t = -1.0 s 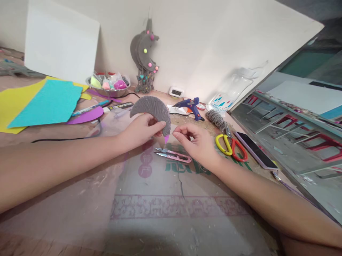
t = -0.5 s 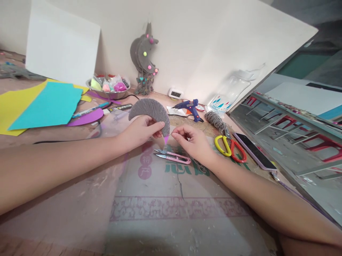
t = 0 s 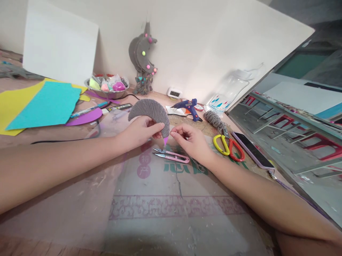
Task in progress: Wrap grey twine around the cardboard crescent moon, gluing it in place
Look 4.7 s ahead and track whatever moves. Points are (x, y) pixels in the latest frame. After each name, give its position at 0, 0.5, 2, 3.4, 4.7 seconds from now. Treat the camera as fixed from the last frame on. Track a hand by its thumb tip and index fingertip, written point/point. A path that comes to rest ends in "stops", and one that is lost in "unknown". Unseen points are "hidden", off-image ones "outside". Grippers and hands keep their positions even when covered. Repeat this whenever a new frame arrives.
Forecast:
twine-wrapped cardboard crescent moon: (154, 108) (155, 109) (164, 108) (161, 111) (156, 109)
pink thread snips: (172, 156) (172, 156) (172, 156) (172, 156) (169, 149)
left hand: (165, 125)/(161, 138) (167, 126)/(163, 138) (169, 133)/(163, 144) stops
right hand: (172, 133)/(173, 135) (173, 132)/(172, 134) (173, 130)/(177, 137) (171, 132)/(173, 138) (177, 151)/(171, 152)

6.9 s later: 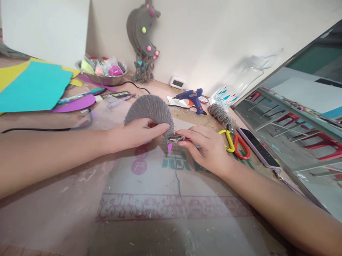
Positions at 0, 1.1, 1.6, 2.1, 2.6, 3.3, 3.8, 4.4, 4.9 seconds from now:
twine-wrapped cardboard crescent moon: (154, 106) (154, 106) (164, 106) (166, 105) (164, 104) (167, 102) (165, 105) (165, 103) (163, 101)
pink thread snips: (181, 138) (190, 130) (192, 132) (194, 131) (193, 130) (190, 131) (187, 135) (187, 135) (194, 131)
left hand: (170, 125)/(152, 140) (170, 125)/(151, 143) (174, 132)/(161, 141) (172, 140)/(165, 141) (175, 141)/(167, 141) (173, 127)/(159, 136) (174, 133)/(157, 137) (174, 133)/(158, 138) (172, 128)/(157, 136)
right hand: (181, 142)/(176, 134) (185, 136)/(182, 128) (176, 133)/(181, 141) (178, 132)/(182, 138) (179, 130)/(183, 138) (178, 132)/(182, 142) (175, 134)/(180, 142) (174, 135)/(178, 140) (186, 134)/(181, 129)

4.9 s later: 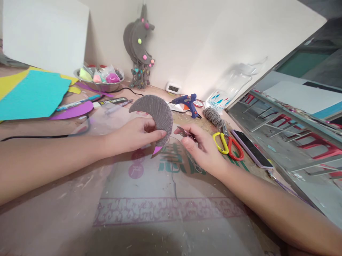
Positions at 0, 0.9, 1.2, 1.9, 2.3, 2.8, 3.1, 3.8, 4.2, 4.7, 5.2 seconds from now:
twine-wrapped cardboard crescent moon: (158, 107) (158, 107) (158, 107) (153, 104) (155, 106) (156, 107) (156, 108) (153, 117) (146, 107) (154, 101) (151, 98)
pink thread snips: (188, 134) (181, 138) (182, 137) (165, 161) stops
left hand: (167, 132)/(153, 140) (166, 131)/(149, 139) (167, 131)/(152, 139) (166, 123)/(154, 138) (167, 128)/(154, 142) (167, 129)/(153, 143) (167, 129)/(153, 142) (168, 136)/(165, 134) (162, 129)/(161, 135) (165, 124)/(160, 132) (161, 116)/(156, 126)
right hand: (180, 138)/(176, 133) (179, 141)/(173, 134) (179, 139)/(174, 132) (174, 139)/(172, 130) (169, 141)/(168, 141) (173, 140)/(172, 143) (174, 138)/(173, 142) (168, 143)/(169, 143) (177, 133)/(171, 129) (175, 134)/(171, 134) (195, 118)/(193, 113)

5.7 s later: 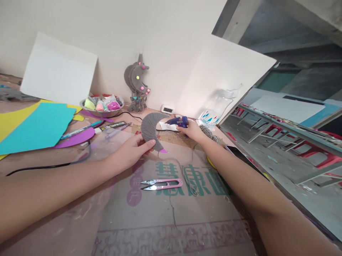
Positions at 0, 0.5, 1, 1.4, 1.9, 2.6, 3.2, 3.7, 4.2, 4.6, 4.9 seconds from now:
twine-wrapped cardboard crescent moon: (148, 127) (146, 125) (141, 124) (141, 125) (142, 124) (143, 125) stops
blue hot glue gun: (179, 122) (194, 126) (191, 156) (187, 156) (186, 156) (186, 156) (187, 155) (187, 154) (185, 154) (198, 136) (187, 124)
left hand: (158, 141)/(152, 149) (156, 139)/(151, 148) (153, 140)/(150, 146) (153, 140)/(150, 142) (153, 140)/(150, 142) (153, 141)/(150, 142) (153, 141)/(150, 143) (153, 141)/(150, 144) stops
right hand: (177, 128)/(180, 124) (186, 133)/(186, 135) (180, 160)/(181, 157) (178, 162)/(185, 161) (177, 162)/(184, 161) (176, 163)/(184, 161) (178, 161)/(181, 158) (178, 159)/(182, 156) (176, 160)/(180, 155) (191, 140)/(190, 142) (183, 127)/(184, 122)

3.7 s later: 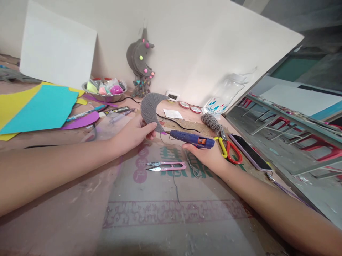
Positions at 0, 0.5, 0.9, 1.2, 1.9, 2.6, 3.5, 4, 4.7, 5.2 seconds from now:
twine-wrapped cardboard crescent moon: (148, 108) (149, 108) (148, 109) (151, 108) (150, 107) (150, 111) (153, 112) (155, 110) (156, 107) (156, 106)
blue hot glue gun: (192, 139) (190, 139) (206, 121) (194, 109) (185, 106) stops
left hand: (159, 124)/(155, 127) (159, 125)/(156, 128) (159, 124)/(157, 127) (163, 124)/(158, 128) (161, 120)/(157, 126) (161, 123)/(156, 110) (164, 136)/(163, 124) (167, 135)/(162, 125) stops
right hand: (182, 144)/(187, 142) (181, 145)/(185, 141) (198, 125)/(196, 127) (189, 113)/(190, 108) (188, 117)/(189, 116) (170, 149)/(167, 151) (177, 144)/(171, 143) (185, 133)/(179, 136) (184, 131)/(180, 134) (181, 132)/(178, 136)

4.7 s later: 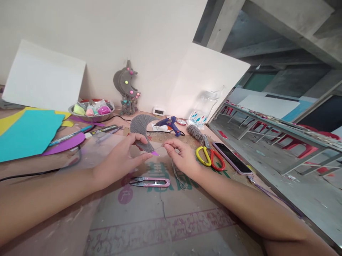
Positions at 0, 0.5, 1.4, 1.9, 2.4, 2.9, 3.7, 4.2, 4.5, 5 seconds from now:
twine-wrapped cardboard crescent moon: (138, 126) (138, 125) (141, 129) stops
left hand: (151, 152)/(144, 144) (151, 152)/(145, 144) (143, 143)/(147, 147) (148, 148)/(145, 150) (150, 156)/(146, 147) (151, 155)/(145, 148) (146, 156)/(147, 148) (148, 160)/(145, 151) (145, 158)/(143, 152) (146, 157)/(142, 151)
right hand: (166, 145)/(163, 148) (164, 146)/(162, 150) (164, 146)/(158, 144) (155, 158)/(153, 154) (156, 153)/(156, 154) (156, 156)/(156, 158) (154, 157)/(156, 159) (155, 158)/(156, 160) (154, 158)/(155, 161) (156, 155)/(156, 158)

